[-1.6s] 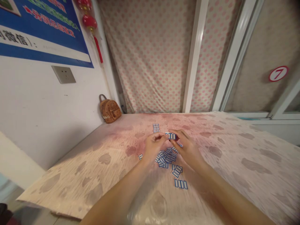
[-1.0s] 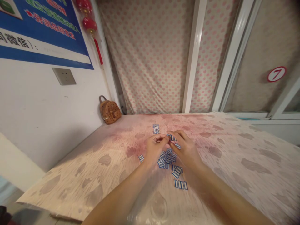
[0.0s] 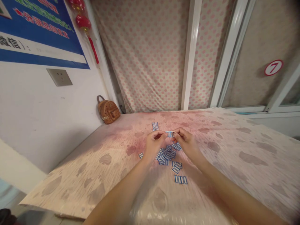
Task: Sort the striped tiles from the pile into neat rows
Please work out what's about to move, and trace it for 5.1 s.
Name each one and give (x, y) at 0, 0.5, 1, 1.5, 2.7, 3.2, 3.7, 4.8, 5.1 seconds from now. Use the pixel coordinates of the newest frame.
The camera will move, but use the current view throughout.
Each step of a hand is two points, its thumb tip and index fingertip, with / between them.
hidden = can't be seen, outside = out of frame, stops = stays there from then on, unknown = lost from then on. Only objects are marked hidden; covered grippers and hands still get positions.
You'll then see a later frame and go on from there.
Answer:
stack of blue-and-white striped tiles: (170, 134) (162, 130) (163, 132) (164, 133) (168, 134) (169, 134) stops
blue-and-white striped tile: hidden (176, 143) (176, 142) (180, 127) (172, 134) hidden hidden hidden hidden
left hand: (167, 133)/(167, 135) (159, 130)/(160, 131) (160, 131)/(160, 132) (161, 132)/(162, 134) (164, 133)/(165, 134) (166, 134)/(166, 134) (166, 134)/(167, 135) stops
right hand: (173, 133)/(173, 137) (180, 143)/(180, 142) (177, 143)/(176, 140) (181, 130)/(178, 131) (173, 133)/(176, 135) (173, 133)/(175, 136) (172, 134)/(175, 136) (169, 138)/(166, 130) (169, 138)/(166, 132)

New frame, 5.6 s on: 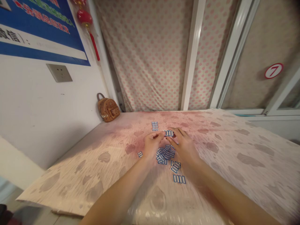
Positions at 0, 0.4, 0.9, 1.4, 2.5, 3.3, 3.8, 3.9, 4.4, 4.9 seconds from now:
blue-and-white striped tile: hidden hidden hidden (177, 146) (178, 146) (172, 132) hidden hidden hidden hidden
left hand: (166, 132)/(166, 133) (166, 132)/(167, 134) (165, 134)/(166, 134) (160, 132)/(161, 132) (162, 134)/(163, 134) (161, 133)/(162, 133) (164, 133)/(165, 133) stops
right hand: (169, 137)/(168, 129) (168, 137)/(168, 130) (173, 134)/(172, 140) (179, 147)/(179, 144) (181, 144)/(179, 145) (174, 133)/(176, 137) (172, 134)/(174, 140) (172, 135)/(174, 140) (172, 135)/(174, 141) (171, 136)/(173, 137)

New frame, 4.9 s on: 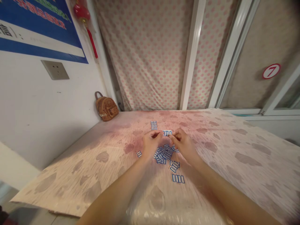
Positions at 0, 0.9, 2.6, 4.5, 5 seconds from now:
stack of blue-and-white striped tiles: (167, 133) (168, 133) (154, 132) stops
left hand: (163, 133)/(164, 133) (164, 133)/(165, 133) (151, 133)/(150, 134) unknown
right hand: (170, 135)/(172, 136) (171, 134)/(170, 133) (179, 131)/(178, 137) stops

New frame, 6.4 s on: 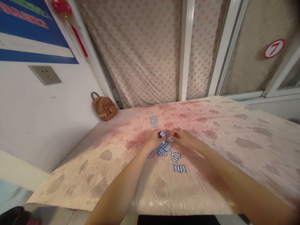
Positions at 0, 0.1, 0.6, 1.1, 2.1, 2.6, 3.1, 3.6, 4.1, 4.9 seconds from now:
blue-and-white striped tile: (162, 134) (161, 134) (166, 128) (161, 124) (163, 130) (173, 124) (173, 124) (173, 124) (167, 131) (169, 132)
blue-and-white striped tile: (170, 139) (172, 133) (169, 130) hidden hidden hidden hidden hidden hidden hidden
blue-and-white striped tile: (176, 157) (176, 157) (176, 157) (176, 157) (176, 157) (176, 157) (177, 157) (168, 137) stops
left hand: (165, 138)/(164, 137) (164, 138)/(164, 135) (168, 130)/(167, 132) (159, 125)/(159, 126) (163, 130)/(161, 132) (175, 150)/(171, 147) (176, 160)/(174, 155) (169, 137)/(164, 139) (170, 135)/(163, 138) (168, 132)/(163, 139)
right hand: (175, 137)/(174, 138) (176, 133)/(176, 134) (170, 130)/(171, 129) (169, 132)/(169, 131) (167, 132)/(169, 132) (174, 124)/(177, 127) (174, 124)/(177, 126) (175, 125)/(176, 125) (170, 132)/(169, 133) (170, 130)/(170, 131)

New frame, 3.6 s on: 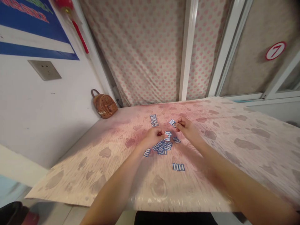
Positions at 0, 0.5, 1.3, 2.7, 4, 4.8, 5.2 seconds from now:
blue-and-white striped tile: (173, 123) (167, 130) (168, 131) (168, 126) (168, 128) (160, 124) (160, 126)
left hand: (169, 136)/(164, 138) (170, 134)/(162, 137) (168, 131)/(163, 138) (164, 127)/(165, 129) (166, 128)/(166, 129) (156, 125)/(157, 125) (156, 126)/(157, 126)
right hand: (175, 124)/(176, 124) (170, 131)/(169, 131) (170, 129)/(170, 130) (174, 126)/(175, 127) (171, 127)/(172, 128) (168, 139)/(165, 137) (167, 139)/(166, 138)

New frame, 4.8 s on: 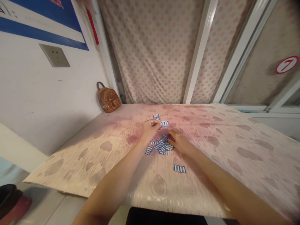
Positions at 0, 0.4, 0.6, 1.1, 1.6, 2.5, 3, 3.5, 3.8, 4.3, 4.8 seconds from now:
blue-and-white striped tile: (165, 124) (164, 125) (164, 126) (168, 127) (170, 129) (171, 128) (166, 123) (162, 121) (162, 122) stops
blue-and-white striped tile: hidden (166, 138) (166, 138) (170, 128) hidden hidden hidden hidden hidden hidden hidden
blue-and-white striped tile: hidden hidden hidden hidden hidden hidden hidden (167, 136) (169, 138) (175, 132) (170, 138)
left hand: (161, 124)/(161, 125) (160, 126)/(161, 126) (160, 126)/(161, 126) (164, 127)/(165, 128) (167, 129)/(168, 129) (167, 127)/(167, 128) (162, 124)/(162, 125) (158, 122)/(159, 122) (157, 123)/(158, 123) (157, 123)/(158, 124) (158, 125)/(159, 125)
right hand: (170, 139)/(168, 138) (169, 140)/(168, 139) (169, 140)/(169, 139) (173, 131)/(173, 134) (174, 131)/(178, 136) (173, 131)/(169, 126) (175, 130)/(171, 126) (169, 139)/(165, 135) (173, 135)/(170, 134) (182, 132)/(177, 129) (170, 139)/(172, 137)

